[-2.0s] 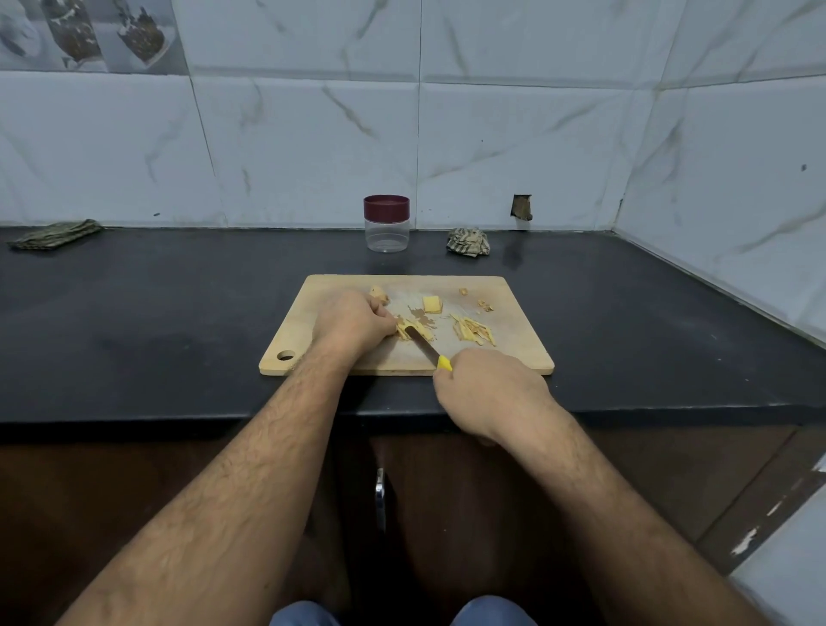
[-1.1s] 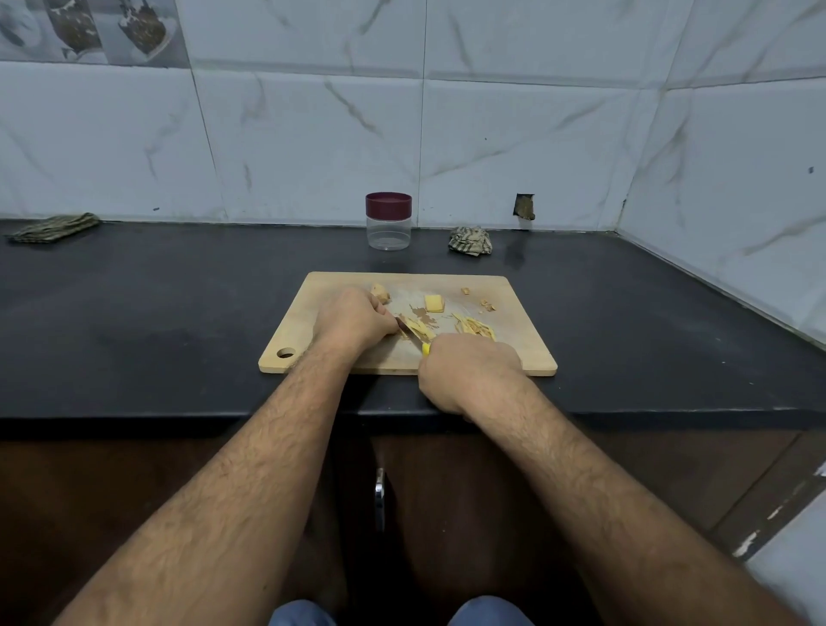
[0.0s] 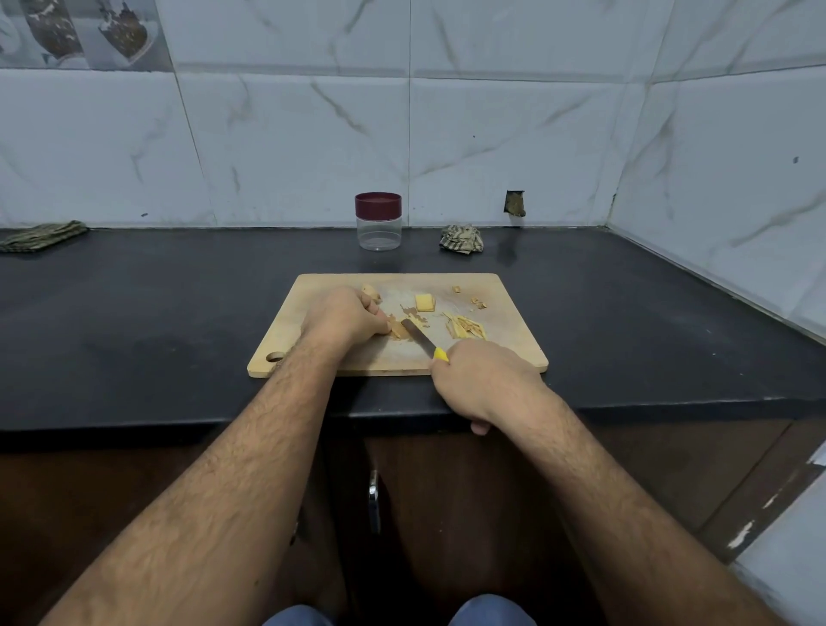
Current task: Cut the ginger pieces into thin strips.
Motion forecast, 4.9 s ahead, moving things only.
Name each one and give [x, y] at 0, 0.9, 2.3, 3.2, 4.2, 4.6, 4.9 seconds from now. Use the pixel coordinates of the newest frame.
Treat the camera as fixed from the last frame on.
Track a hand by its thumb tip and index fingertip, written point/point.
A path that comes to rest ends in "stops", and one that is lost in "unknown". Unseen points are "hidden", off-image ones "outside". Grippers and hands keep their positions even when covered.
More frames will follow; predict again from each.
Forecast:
small knife with yellow handle: [426, 343] [407, 342] [459, 319] [464, 308] [427, 319] [410, 333] [408, 330]
bunch of thin ginger strips: [403, 328] [412, 328] [452, 325] [452, 325] hidden hidden hidden
square yellow ginger slice: [425, 301] [425, 301] [425, 301] [427, 302] [396, 329] stops
left hand: [388, 323]/[381, 326] [356, 296]/[360, 313] [360, 303]/[366, 315] [426, 299]/[423, 292] [391, 313]/[385, 304] [398, 326]/[391, 316] [401, 329]/[392, 321]
right hand: [440, 360]/[449, 383] [428, 364]/[433, 376] [484, 345]/[477, 373] [479, 330]/[467, 350] [449, 335]/[428, 308] [436, 347]/[406, 314] [428, 345]/[405, 315]

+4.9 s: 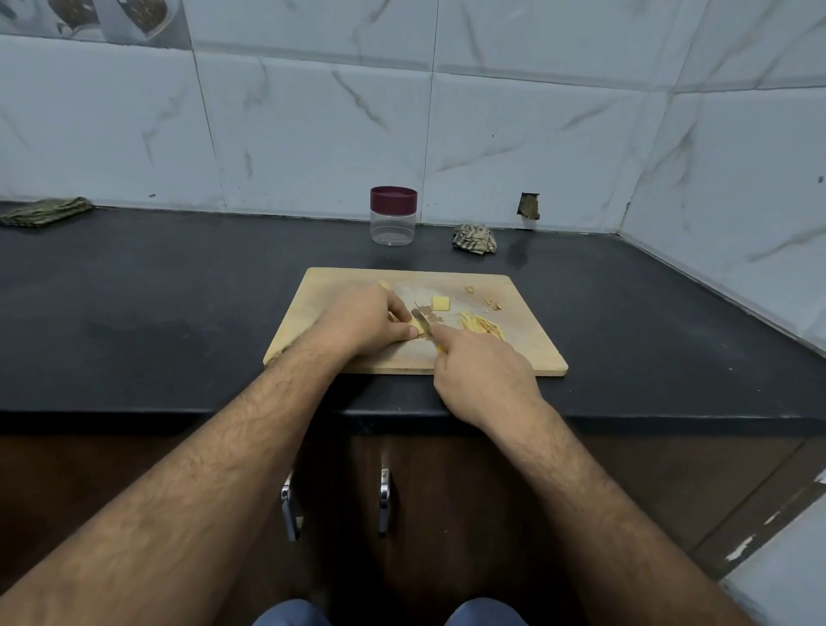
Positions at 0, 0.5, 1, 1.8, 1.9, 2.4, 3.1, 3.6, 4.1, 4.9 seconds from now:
right hand: [449, 345]/[426, 313] [444, 348]/[422, 319] [461, 373]/[437, 328] [443, 350]/[424, 316] [442, 349]/[423, 322] [467, 369]/[443, 323] [440, 354]/[418, 323] [455, 362]/[433, 313] [436, 350]/[419, 314] [458, 374]/[435, 338]

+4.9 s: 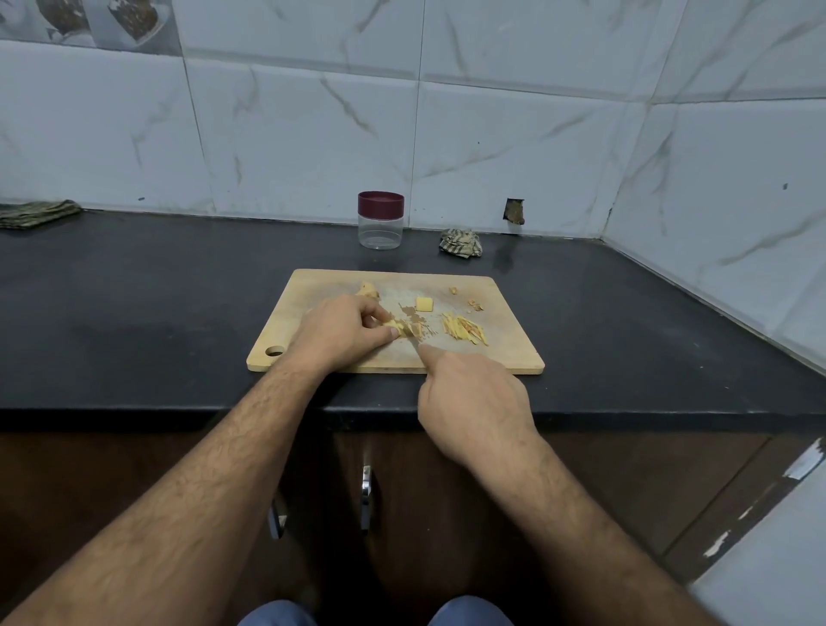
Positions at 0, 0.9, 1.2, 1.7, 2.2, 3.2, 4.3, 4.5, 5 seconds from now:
small knife with yellow handle: [414, 341] [409, 345] [412, 335] [397, 327] [408, 343] [394, 325] [394, 324] [392, 324] [396, 331]
right hand: [435, 371]/[415, 337] [425, 377]/[409, 344] [433, 368]/[411, 333] [416, 351]/[398, 323] [429, 372]/[408, 330] [409, 355]/[394, 318] [407, 352]/[397, 319] [404, 353]/[395, 327] [411, 366]/[398, 336]

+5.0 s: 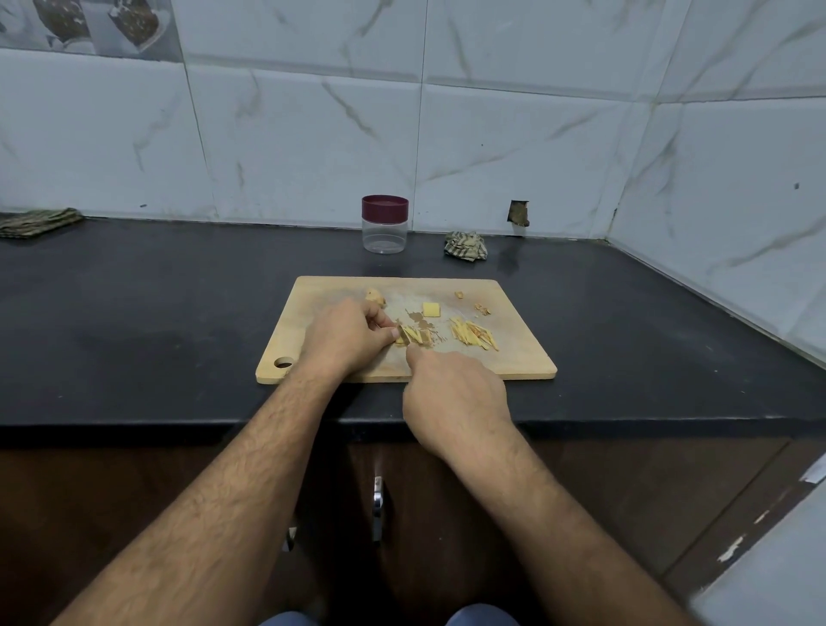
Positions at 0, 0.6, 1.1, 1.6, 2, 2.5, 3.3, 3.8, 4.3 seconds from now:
right hand: [423, 375]/[409, 344] [434, 372]/[419, 326] [422, 362]/[406, 318] [430, 377]/[408, 342] [438, 366]/[421, 330] [429, 356]/[409, 331] [412, 360]/[393, 329] [433, 372]/[416, 331] [416, 361]/[399, 324]

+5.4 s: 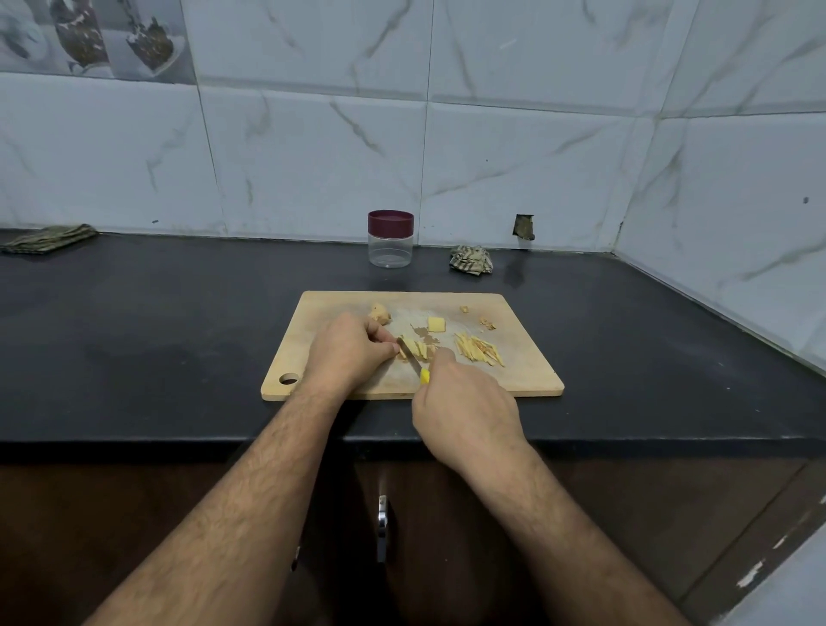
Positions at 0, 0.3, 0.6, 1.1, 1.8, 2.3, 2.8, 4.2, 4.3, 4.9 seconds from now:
small knife with yellow handle: [413, 360] [416, 356] [413, 358] [412, 359] [434, 379] [416, 357] [410, 352] [470, 336] [465, 329] [473, 334]
square yellow ginger slice: [413, 347] [416, 349] [413, 348] [412, 347] [411, 348] [417, 348] [420, 346] [456, 349] stops
left hand: [395, 344]/[395, 349] [396, 343]/[397, 350] [396, 345]/[396, 351] [396, 345]/[394, 351] [394, 341]/[395, 349] [365, 317]/[380, 318] [368, 317]/[379, 326] [378, 323]/[379, 336] [385, 324]/[385, 330] [438, 323]/[440, 318]
right hand: [430, 377]/[432, 365] [432, 371]/[435, 365] [429, 375]/[429, 376] [426, 373]/[424, 371] [454, 401]/[455, 419] [432, 382]/[431, 381] [421, 388]/[423, 374] [497, 370]/[484, 374] [488, 363]/[478, 365] [485, 353]/[480, 361]

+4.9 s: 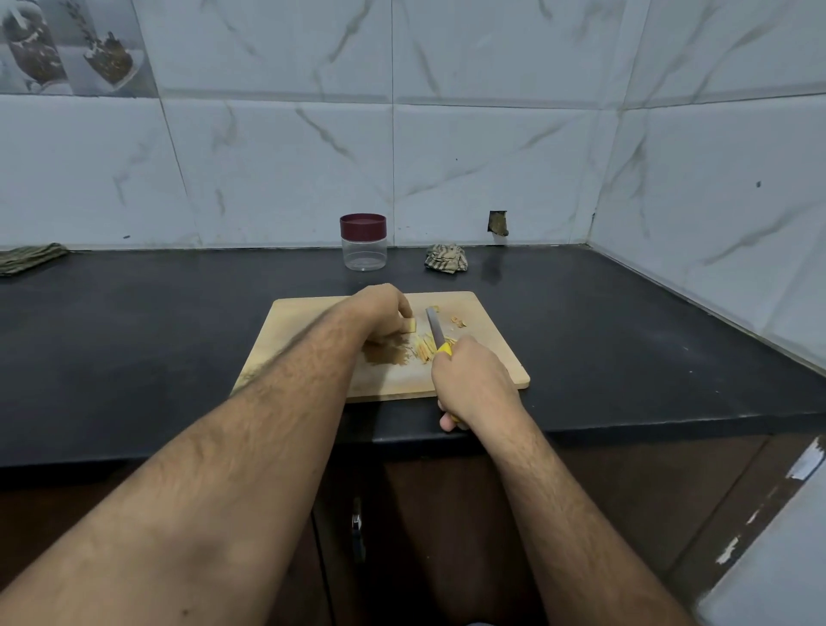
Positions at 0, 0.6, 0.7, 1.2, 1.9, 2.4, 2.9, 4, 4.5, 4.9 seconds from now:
small knife with yellow handle: [438, 333] [433, 330] [427, 330] [400, 353] [388, 354] [388, 354] [393, 367] [384, 355] [404, 372] [389, 359]
square yellow ginger slice: [409, 324] [382, 319] [377, 338] [379, 353] stops
left hand: [408, 324]/[411, 319] [382, 321]/[382, 321] [378, 343]/[376, 341] [373, 351]/[371, 332] [379, 347]/[383, 342] [380, 345]/[382, 338] [379, 347]/[379, 340] stops
right hand: [450, 351]/[446, 360] [445, 349]/[444, 358] [439, 350]/[441, 358] [428, 368]/[424, 370] [413, 372]/[408, 366] [408, 376]/[408, 374] [413, 408]/[410, 397] [406, 388]/[403, 384] [426, 404]/[426, 407] [412, 388]/[410, 386]

